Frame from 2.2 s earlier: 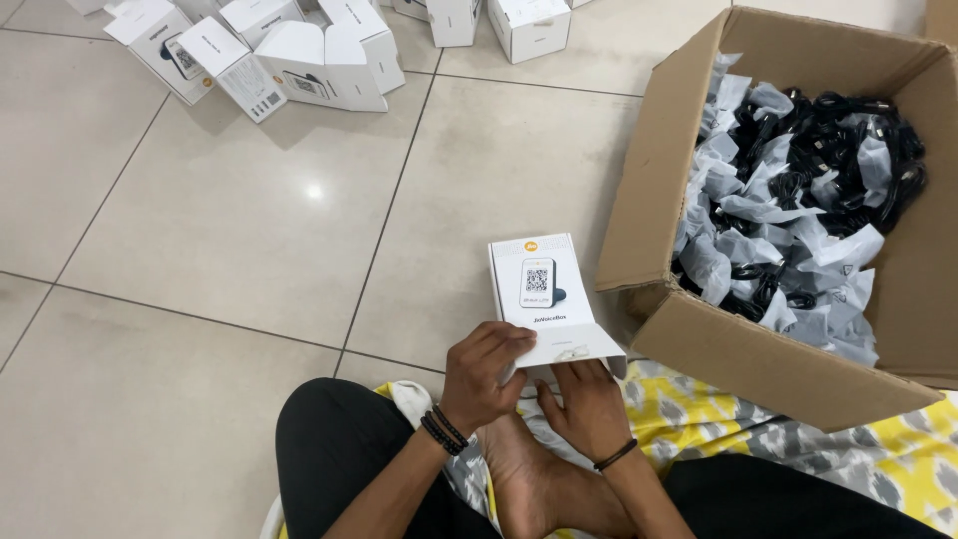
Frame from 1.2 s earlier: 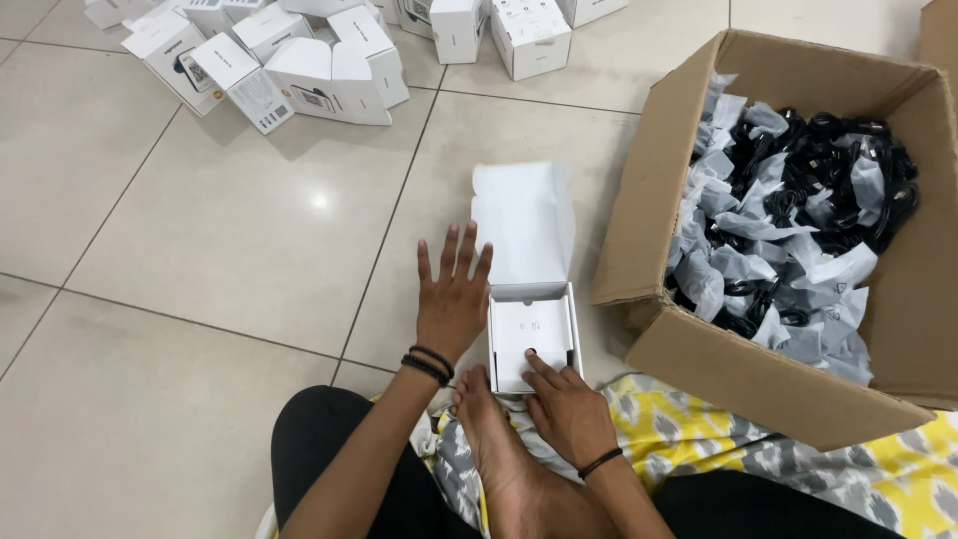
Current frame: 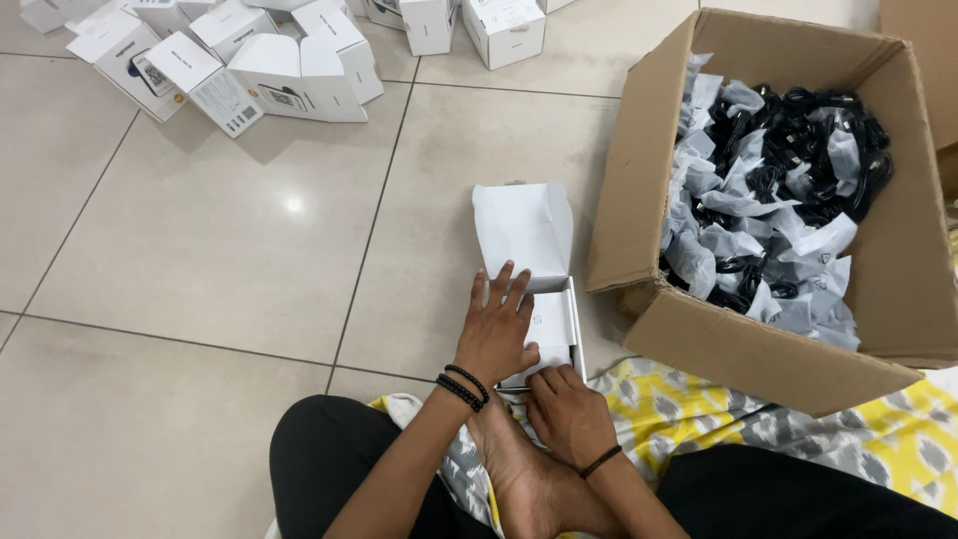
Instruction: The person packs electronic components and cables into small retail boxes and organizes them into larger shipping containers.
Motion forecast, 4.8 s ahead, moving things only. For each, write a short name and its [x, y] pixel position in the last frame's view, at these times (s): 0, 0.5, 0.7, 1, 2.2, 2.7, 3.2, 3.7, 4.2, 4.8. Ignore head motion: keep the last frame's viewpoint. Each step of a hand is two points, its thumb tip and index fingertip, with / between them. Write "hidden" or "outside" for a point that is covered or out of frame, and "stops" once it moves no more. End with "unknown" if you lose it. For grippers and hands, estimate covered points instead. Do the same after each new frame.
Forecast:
white retail box with hinged lid: [539, 299] [538, 325] [532, 310] [528, 313] [543, 301] stops
white folded cardboard insert: [545, 326] [506, 296] [463, 285] [419, 302] [396, 309] stops
coiled black cable: hidden hidden hidden hidden [796, 274] [882, 276] [831, 294] [550, 343] [538, 334] [538, 334]
adapter in translucent plastic bag: hidden hidden hidden hidden hidden hidden [707, 269] [472, 321] [494, 344] [505, 387]
left hand: [530, 345]/[524, 298] [495, 316]/[469, 260] [455, 306]/[424, 259] [414, 316]/[388, 285] [792, 270]/[805, 258] [718, 241]/[741, 222] [697, 305]/[675, 254] [471, 333]/[487, 329] [492, 355]/[501, 349] [468, 347]/[480, 352]
right hand: [531, 404]/[534, 388] [529, 401]/[533, 387] [530, 402]/[533, 385] [526, 406]/[541, 372] [823, 279]/[847, 251] [885, 275]/[872, 283] [830, 294]/[844, 286] [571, 359]/[559, 328] [518, 390]/[523, 356] [525, 411]/[521, 391]

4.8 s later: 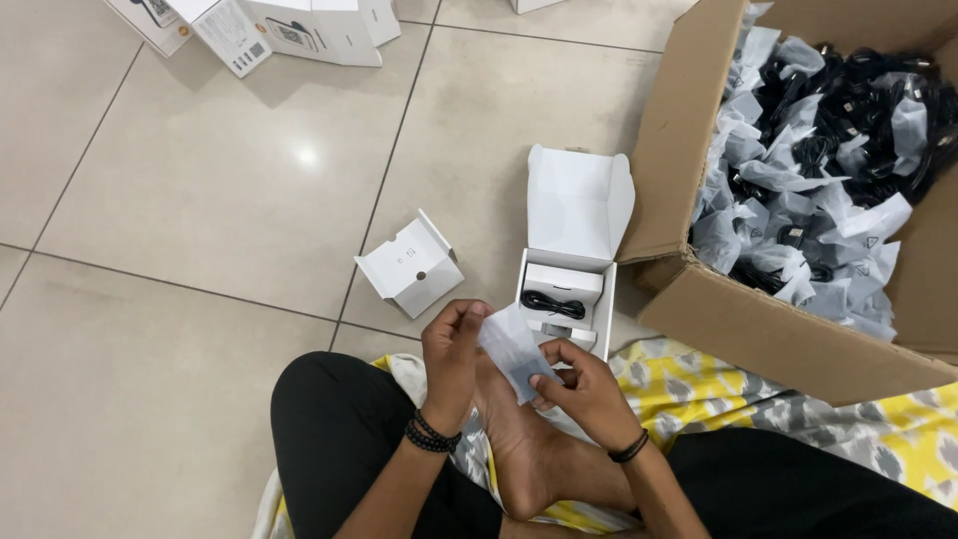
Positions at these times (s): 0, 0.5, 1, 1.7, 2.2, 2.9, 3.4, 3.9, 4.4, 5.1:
white retail box with hinged lid: [570, 277] [570, 277] [570, 277] [552, 280] [532, 275] [520, 269] [520, 253] [531, 246] stops
white folded cardboard insert: [410, 266] [410, 266] [410, 266] [410, 266] [410, 266] [410, 266] [410, 266] [415, 255] [515, 270] [549, 283]
adapter in translucent plastic bag: [516, 353] [520, 366] [556, 336] [552, 314] [541, 306] [533, 291] [533, 273] [543, 282] hidden hidden
left hand: [481, 309]/[493, 316] [516, 330]/[521, 333] [526, 339]/[534, 321] [520, 291]/[517, 281] [508, 287]/[499, 266] [497, 285]/[489, 267] [496, 277]/[496, 255] [400, 286]/[342, 275] [488, 324]/[458, 276] [517, 321]/[504, 281]
right hand: [535, 379]/[532, 359] [533, 402]/[534, 347] [558, 364]/[562, 336] [557, 312]/[565, 325] [548, 308]/[560, 302] [541, 290]/[542, 296] [539, 277]/[551, 264] [442, 251]/[452, 226] [562, 290]/[576, 259] [604, 297]/[611, 274]

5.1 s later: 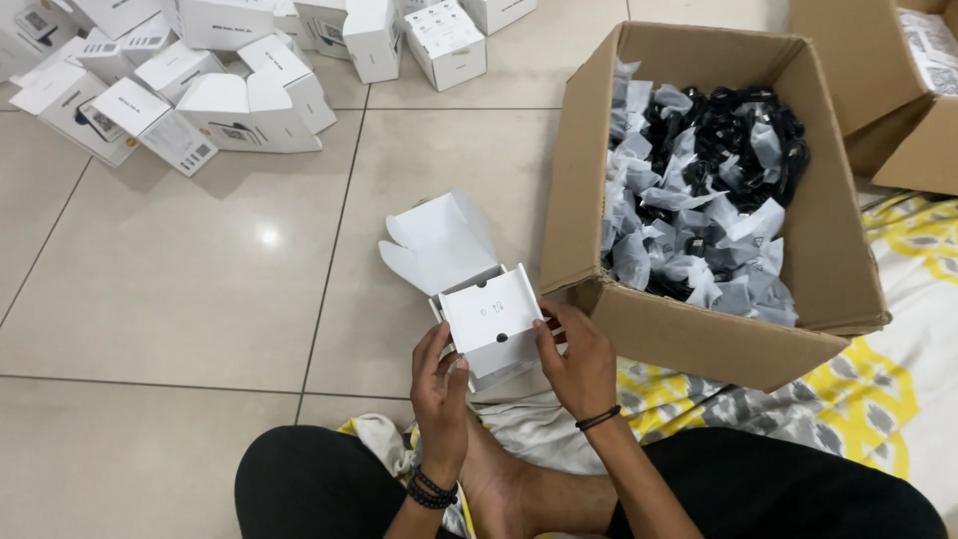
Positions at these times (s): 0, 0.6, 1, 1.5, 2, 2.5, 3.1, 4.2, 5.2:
white retail box with hinged lid: [461, 277] [461, 277] [461, 277] [463, 293] [454, 299] [453, 292] [471, 304] [505, 360] outside
left hand: [463, 360]/[447, 325] [452, 358]/[453, 332] [464, 360]/[465, 351] [484, 352]/[468, 319] [508, 341]/[480, 271] [501, 336]/[485, 270] [387, 277]/[421, 270] [471, 340]/[450, 315] outside
right hand: [538, 323]/[540, 301] [538, 320]/[538, 301] [531, 326]/[532, 311] [520, 329]/[525, 316] [519, 357]/[520, 319] [519, 357]/[521, 321] [495, 230]/[484, 248] [519, 328]/[514, 289] outside

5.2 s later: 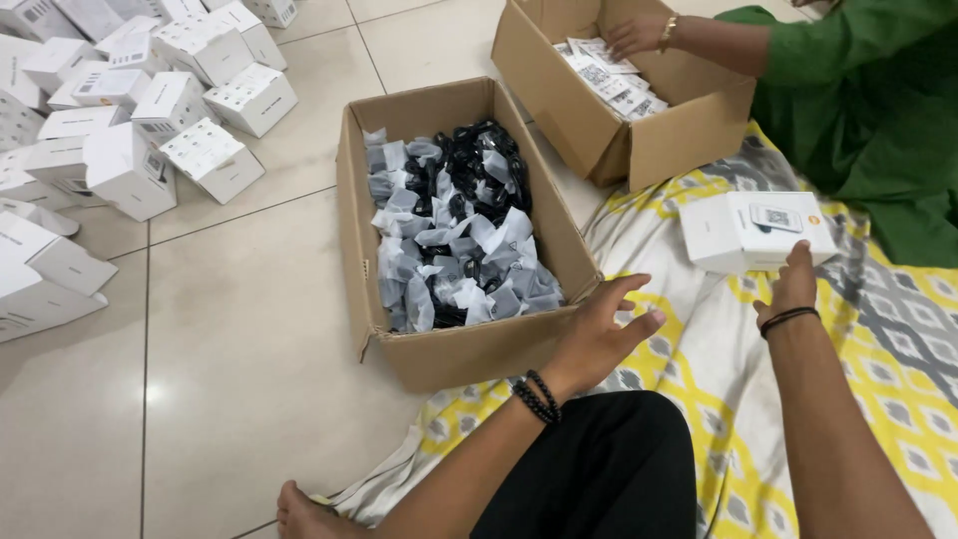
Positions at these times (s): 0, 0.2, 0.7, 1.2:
white retail box with hinged lid: [760, 231] [787, 226] hidden hidden
left hand: [661, 317]/[646, 276] [568, 318]/[559, 283] [302, 387]/[308, 367] outside
right hand: [813, 241]/[788, 257] [711, 241]/[715, 223] [345, 345]/[340, 336] [8, 535]/[7, 531]

